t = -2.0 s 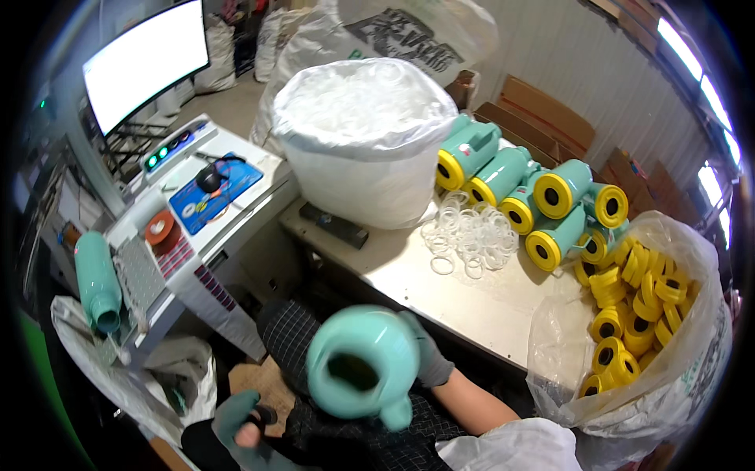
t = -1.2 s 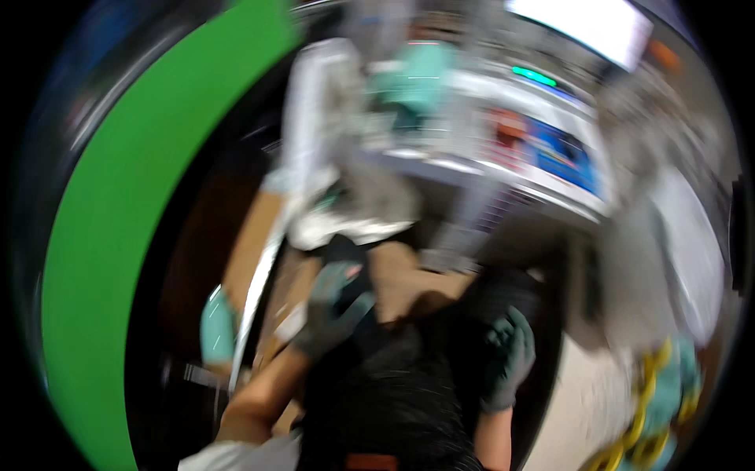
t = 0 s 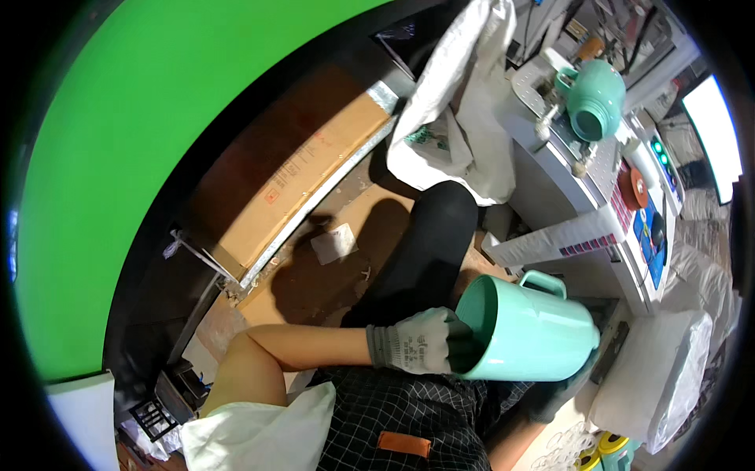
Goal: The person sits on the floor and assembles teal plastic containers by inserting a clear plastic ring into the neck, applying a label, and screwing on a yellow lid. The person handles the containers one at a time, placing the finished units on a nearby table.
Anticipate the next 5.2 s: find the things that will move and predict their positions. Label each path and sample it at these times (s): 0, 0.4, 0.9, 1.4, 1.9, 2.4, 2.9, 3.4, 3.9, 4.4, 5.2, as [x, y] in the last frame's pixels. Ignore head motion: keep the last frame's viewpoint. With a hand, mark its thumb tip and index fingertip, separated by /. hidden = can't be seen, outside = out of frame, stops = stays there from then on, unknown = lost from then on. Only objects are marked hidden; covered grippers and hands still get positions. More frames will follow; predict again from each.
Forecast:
teal plastic container: [525, 331] [505, 351] [486, 350] [498, 358] [513, 352] [512, 356] [518, 332] [501, 327] [489, 329] [499, 369] [504, 349]
white strip of red labels: [572, 239] [572, 239] [572, 239] [572, 239] [572, 239] [572, 239] [572, 239] [572, 239] [572, 239] [572, 239] [587, 228]
left hand: [453, 358]/[465, 340] [484, 409]/[545, 363] [480, 426]/[527, 402] [476, 418]/[523, 383] [493, 378]/[538, 344] [494, 362]/[552, 321] [500, 352]/[518, 340] [523, 345]/[534, 330] [519, 323]/[531, 314] [545, 372]/[559, 364] [553, 252]/[561, 237]
right hand: [589, 351]/[586, 330] [487, 407]/[517, 398] [480, 426]/[492, 414] [581, 333]/[602, 322] [554, 380]/[553, 378] [564, 396]/[568, 395] [516, 363]/[537, 351] [485, 352]/[509, 341] [490, 344]/[497, 336] [496, 393]/[520, 380] [612, 245]/[604, 240]

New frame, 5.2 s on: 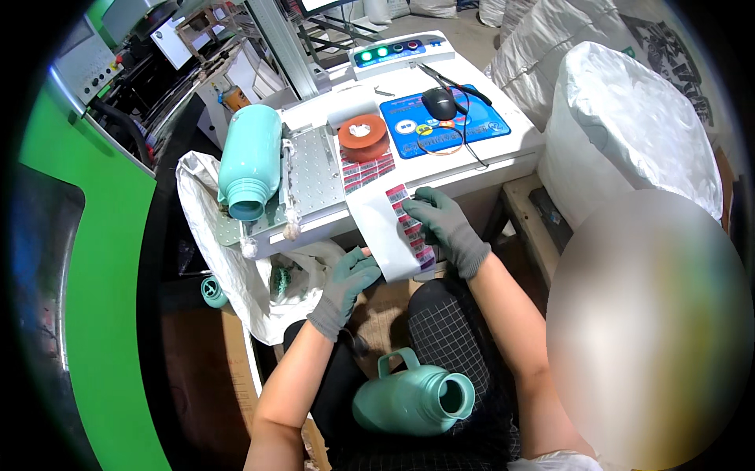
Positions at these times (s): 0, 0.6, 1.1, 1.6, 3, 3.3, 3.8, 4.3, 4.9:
teal plastic container: [410, 399] [410, 399] [410, 399] [410, 399] [394, 384] [389, 386] [381, 390] [459, 278] [231, 163]
teal plastic container: [250, 159] [250, 159] [250, 159] [250, 159] [250, 159] [250, 159] [250, 159] [241, 156] [346, 422]
small red and white label: hidden hidden hidden hidden [336, 385] [335, 389] [350, 378] [458, 198] hidden
left hand: [379, 279]/[376, 256] [387, 202]/[378, 187] [392, 203]/[384, 197] [392, 207]/[385, 199] [326, 392]/[326, 384] [323, 392]/[328, 389] [321, 398]/[289, 377] [260, 220]/[266, 192] [353, 417]/[317, 382]
right hand: [407, 202]/[413, 196] [399, 205]/[391, 196] [404, 215]/[392, 205] [409, 216]/[395, 204] [443, 436]/[466, 377] [435, 436]/[459, 379] [432, 444]/[446, 386] [531, 353]/[524, 286] [264, 210]/[236, 160]

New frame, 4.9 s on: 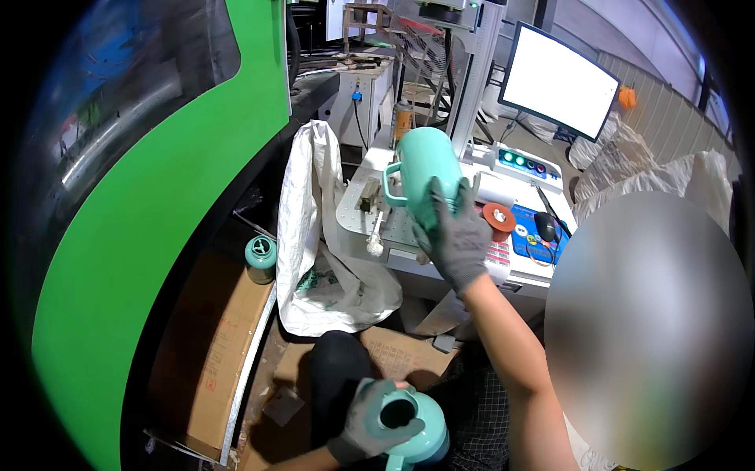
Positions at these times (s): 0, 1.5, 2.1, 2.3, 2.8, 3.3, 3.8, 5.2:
teal plastic container: [413, 429] [419, 403] [423, 393] [415, 391] [414, 396] [409, 400] [408, 407] [443, 414]
yellow lid with black center: hidden hidden hidden hidden hidden outside outside [524, 416]
left hand: [421, 426]/[402, 387] [434, 381]/[434, 348] [447, 377]/[451, 347] [438, 369]/[442, 339] [444, 374]/[449, 346] [442, 380]/[449, 349] [432, 387]/[439, 354] [386, 397]/[393, 386]

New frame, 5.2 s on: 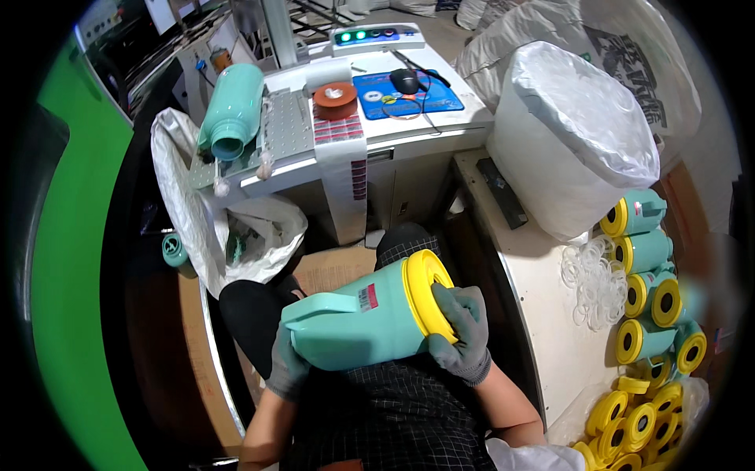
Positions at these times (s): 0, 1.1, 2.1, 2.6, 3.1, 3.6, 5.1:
teal plastic container: [354, 320] [473, 298] hidden hidden hidden hidden hidden
teal plastic container: [178, 253] [178, 253] [178, 253] [178, 253] [176, 251] [153, 287] [356, 346]
yellow lid with black center: [429, 297] [545, 321] hidden hidden hidden hidden hidden
left hand: [301, 325]/[307, 309] [382, 329]/[369, 276] [372, 350]/[365, 322] [238, 303]/[220, 292] [193, 263]/[179, 252] [164, 293]/[156, 296] [430, 373]/[440, 315]
right hand: [424, 337]/[437, 288] [557, 322]/[541, 297] [432, 280]/[432, 264] [444, 273]/[447, 263] [442, 268]/[451, 260] [417, 272]/[419, 257] [431, 376]/[432, 360]

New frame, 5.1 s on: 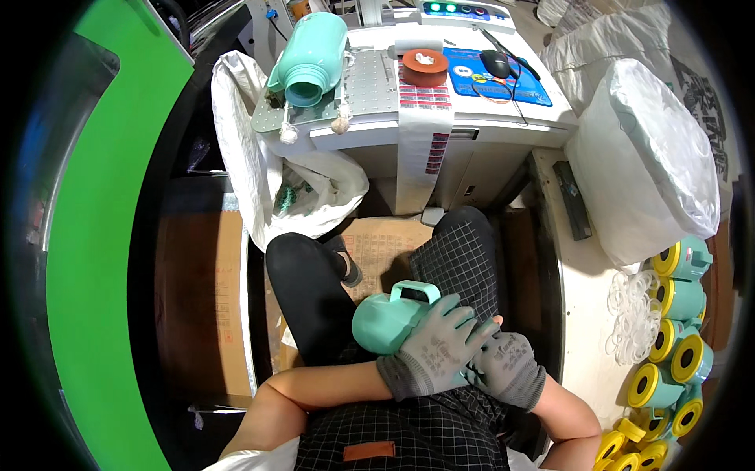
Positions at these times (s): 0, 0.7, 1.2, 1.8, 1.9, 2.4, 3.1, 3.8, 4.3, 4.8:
teal plastic container: [407, 329] [394, 331] [422, 313] [420, 315] [418, 315] [418, 316] [413, 314] [411, 329] [418, 316] [418, 316]
clear plastic ring: hidden hidden hidden [608, 308] [608, 308] [431, 307] hidden hidden hidden hidden
left hand: [469, 369]/[497, 313] [424, 372]/[427, 312] [429, 326]/[436, 272] [422, 322]/[438, 275] [417, 321]/[437, 270] [426, 337]/[424, 313] [426, 317]/[425, 293] [439, 294]/[447, 284] [396, 170]/[382, 160] [413, 157]/[422, 142]
right hand: [469, 373]/[474, 357] [398, 230]/[411, 196] [599, 308]/[603, 309] [608, 308]/[613, 305] [610, 309]/[614, 306] [458, 296]/[460, 268] [416, 342]/[429, 318] [430, 342]/[440, 325] [500, 252]/[499, 234] [450, 146]/[459, 135]

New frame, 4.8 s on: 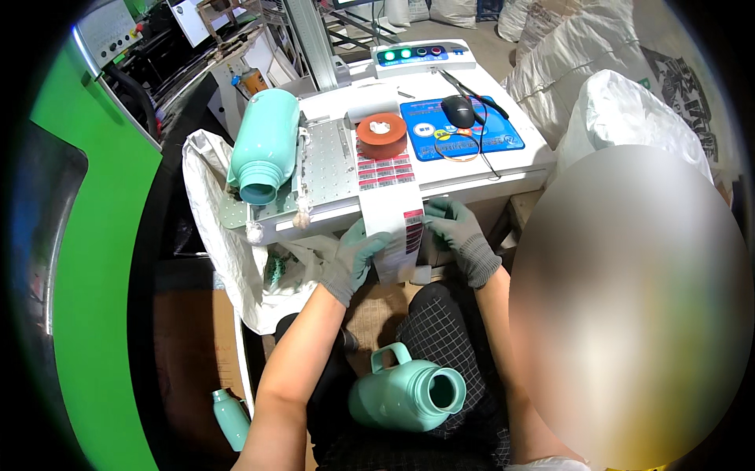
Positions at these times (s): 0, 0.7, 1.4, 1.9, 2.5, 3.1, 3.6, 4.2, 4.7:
teal plastic container: [264, 144] [264, 144] [264, 144] [264, 144] [264, 144] [251, 140] [297, 413] [324, 415] [361, 405]
teal plastic container: [406, 396] [406, 396] [406, 410] [390, 391] [390, 396] [464, 274] [271, 176] [250, 151] [264, 149]
small red and white label: hidden [411, 212] [371, 315] [340, 387] [363, 377] [451, 203] hidden hidden hidden
left hand: [381, 238]/[390, 217] [404, 217]/[397, 209] [457, 432]/[456, 423] [332, 391]/[337, 389] [328, 390]/[310, 381] [271, 199]/[275, 165] [334, 423]/[278, 381] [348, 420]/[313, 373] [327, 404]/[310, 348]
right hand: [420, 218]/[429, 199] [413, 223]/[403, 210] [487, 420]/[477, 396] [442, 438]/[465, 384] [437, 447]/[462, 389] [516, 348]/[542, 283] [313, 230]/[297, 169] [261, 201]/[246, 155] [430, 338]/[450, 303]

